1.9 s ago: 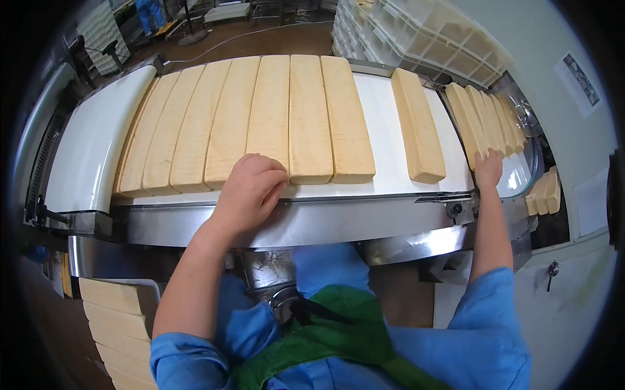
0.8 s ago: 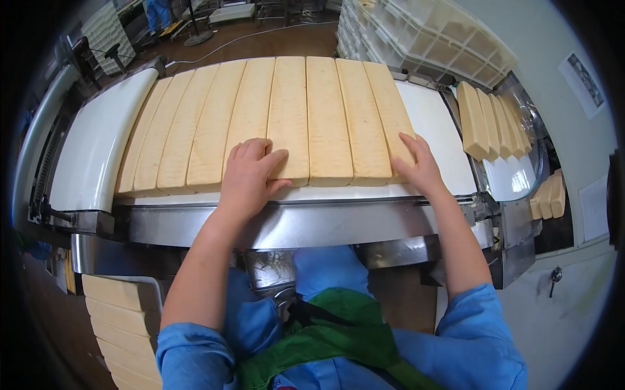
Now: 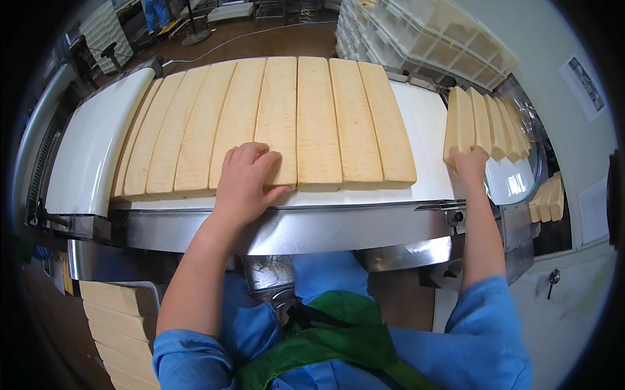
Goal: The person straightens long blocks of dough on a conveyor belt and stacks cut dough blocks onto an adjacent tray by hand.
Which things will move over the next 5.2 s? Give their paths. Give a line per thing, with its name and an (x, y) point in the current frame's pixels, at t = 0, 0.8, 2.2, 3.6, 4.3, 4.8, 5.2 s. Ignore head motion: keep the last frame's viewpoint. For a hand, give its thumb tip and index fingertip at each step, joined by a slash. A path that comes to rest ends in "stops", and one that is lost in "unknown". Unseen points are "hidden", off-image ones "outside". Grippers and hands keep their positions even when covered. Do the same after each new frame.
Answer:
long pale dough block: (459, 123) (354, 131) stops
long pale dough block: (495, 126) (495, 126) (473, 113) (417, 131) stops
long pale dough block: hidden (494, 125) (494, 125) (494, 125) (494, 125) (494, 125) (467, 115)
left hand: (280, 188)/(277, 154) (279, 188)/(277, 156) (283, 188)/(285, 161) (273, 192)/(277, 166) (267, 206)/(271, 179) (271, 202)/(274, 178) (271, 200)/(271, 178)
right hand: (458, 148)/(471, 149) (431, 130)/(439, 127) (459, 131)/(476, 130) (373, 273)/(366, 263) (340, 303)/(324, 297) (407, 184)/(408, 168) (460, 139)/(476, 136)

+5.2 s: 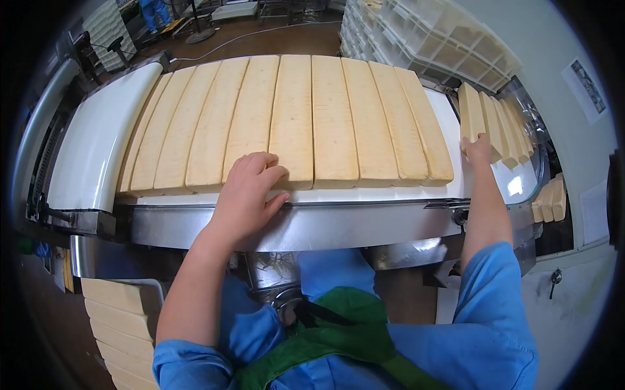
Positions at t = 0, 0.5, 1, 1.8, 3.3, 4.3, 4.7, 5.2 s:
long pale dough block: (472, 115) (468, 129) (106, 251) (106, 292) stops
long pale dough block: (491, 125) (491, 125) (491, 125) (491, 125) (491, 125) (491, 125) (469, 131) (459, 141)
left hand: (283, 195)/(283, 173) (294, 195)/(298, 171) (191, 251)/(153, 177) (101, 296)/(101, 292) (140, 295)/(118, 282) (143, 300)/(127, 290) (159, 290)/(149, 283) (163, 288)/(156, 281)
right hand: (464, 139)/(480, 136) (474, 143)/(477, 136) (286, 314)/(284, 246) (229, 356)/(210, 348) (237, 357)/(216, 352) (409, 131)/(414, 118) (458, 157)/(463, 151) (449, 154)/(465, 141)

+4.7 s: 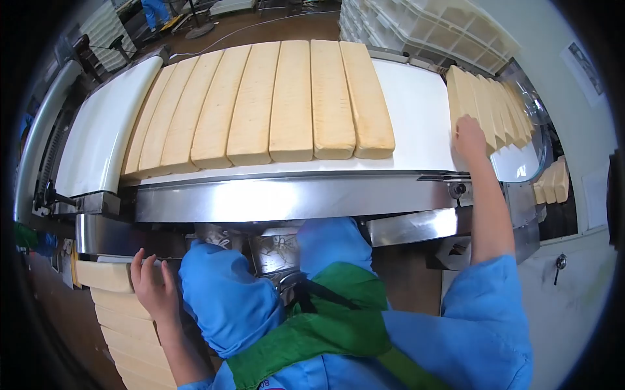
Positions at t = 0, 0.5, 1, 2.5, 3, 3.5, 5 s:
long pale dough block: (461, 102) (452, 112) (216, 190) (114, 304) stops
long pale dough block: (480, 110) (480, 110) (480, 110) (480, 110) (480, 110) (480, 110) (132, 347)
left hand: (161, 263)/(152, 256) (164, 257)/(158, 251) (195, 287)/(140, 225) (153, 308)/(121, 308) (142, 286)/(132, 261) (145, 292)/(134, 267) (138, 357)/(142, 345)
right hand: (456, 133)/(460, 127) (446, 129)/(462, 118) (312, 285)/(292, 202) (255, 298)/(240, 288) (266, 295)/(252, 284) (410, 127)/(413, 114) (458, 139)/(474, 128)

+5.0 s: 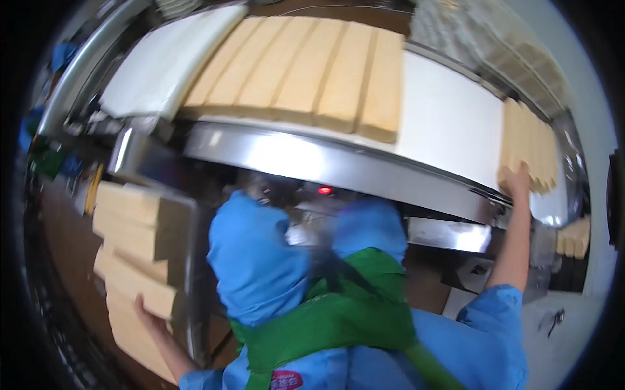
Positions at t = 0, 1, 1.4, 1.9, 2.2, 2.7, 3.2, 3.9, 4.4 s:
long pale dough block: (137, 283) (133, 259) (132, 257) (128, 257) (125, 263) stops
long pale dough block: (511, 141) (510, 138) (516, 139) (494, 134) (453, 107) (427, 76) stops
long pale dough block: hidden hidden hidden (517, 139) (517, 139) (513, 128) (497, 127) (472, 119) (472, 119)
long pale dough block: hidden hidden hidden (540, 147) (540, 147) (540, 147) (540, 147) (528, 134) (517, 148)
left hand: (136, 294)/(144, 283) (171, 277)/(136, 273) (167, 273)/(134, 272) (152, 251)/(130, 248) (263, 156)/(260, 135) (337, 125)/(347, 90) (341, 126)/(345, 89) (349, 129)/(355, 90) (358, 131)/(362, 90)
right hand: (506, 166)/(522, 161) (459, 109)/(468, 103) (501, 140)/(516, 141) (510, 153)/(507, 153) (446, 137)/(462, 118) (497, 142)/(510, 143) (511, 157)/(513, 160) (521, 153)/(531, 162) (524, 160)/(526, 161)

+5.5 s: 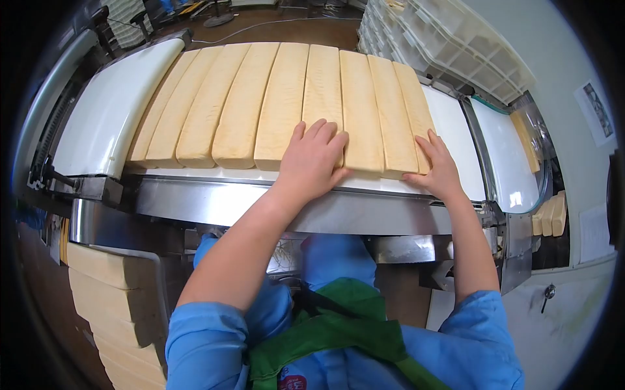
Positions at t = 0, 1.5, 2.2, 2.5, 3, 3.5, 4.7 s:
long pale dough block: (361, 112) (138, 162) stops
long pale dough block: (393, 114) (91, 233) stops
long pale dough block: (417, 114) (374, 108) stops
left hand: (346, 173)/(346, 137) (272, 169)/(264, 163) (266, 169)/(259, 163) (252, 171)/(246, 164) (232, 175)/(224, 168) (239, 177)/(232, 170) (253, 176)/(244, 174)
right hand: (408, 176)/(421, 138) (280, 291)/(282, 282) (280, 292)/(280, 283) (278, 273)/(283, 267) (244, 233)/(248, 225) (249, 259)/(252, 250) (255, 279)/(255, 267)

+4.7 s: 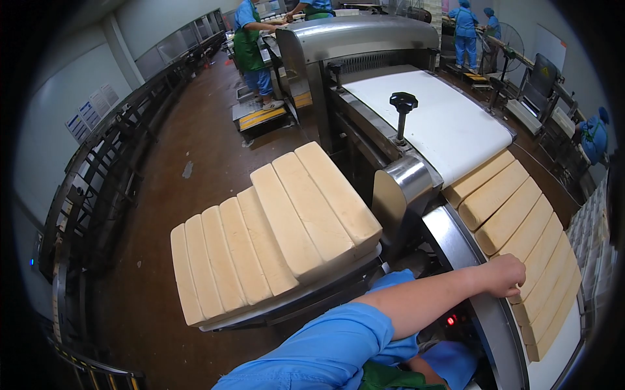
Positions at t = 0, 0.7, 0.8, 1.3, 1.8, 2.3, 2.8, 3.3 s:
left hand: (514, 294)/(511, 287) (514, 294)/(510, 287) (514, 294)/(511, 287) (514, 295)/(511, 287) (514, 293)/(513, 285) (515, 293)/(512, 285) (519, 299)/(521, 294) (521, 307)/(525, 302)
right hand: (392, 328)/(398, 321) (396, 326)/(404, 318) (397, 326)/(404, 318) (401, 326)/(410, 317) (428, 301)/(439, 295) (425, 307)/(436, 301) (394, 329)/(394, 328) (388, 349)/(389, 350)

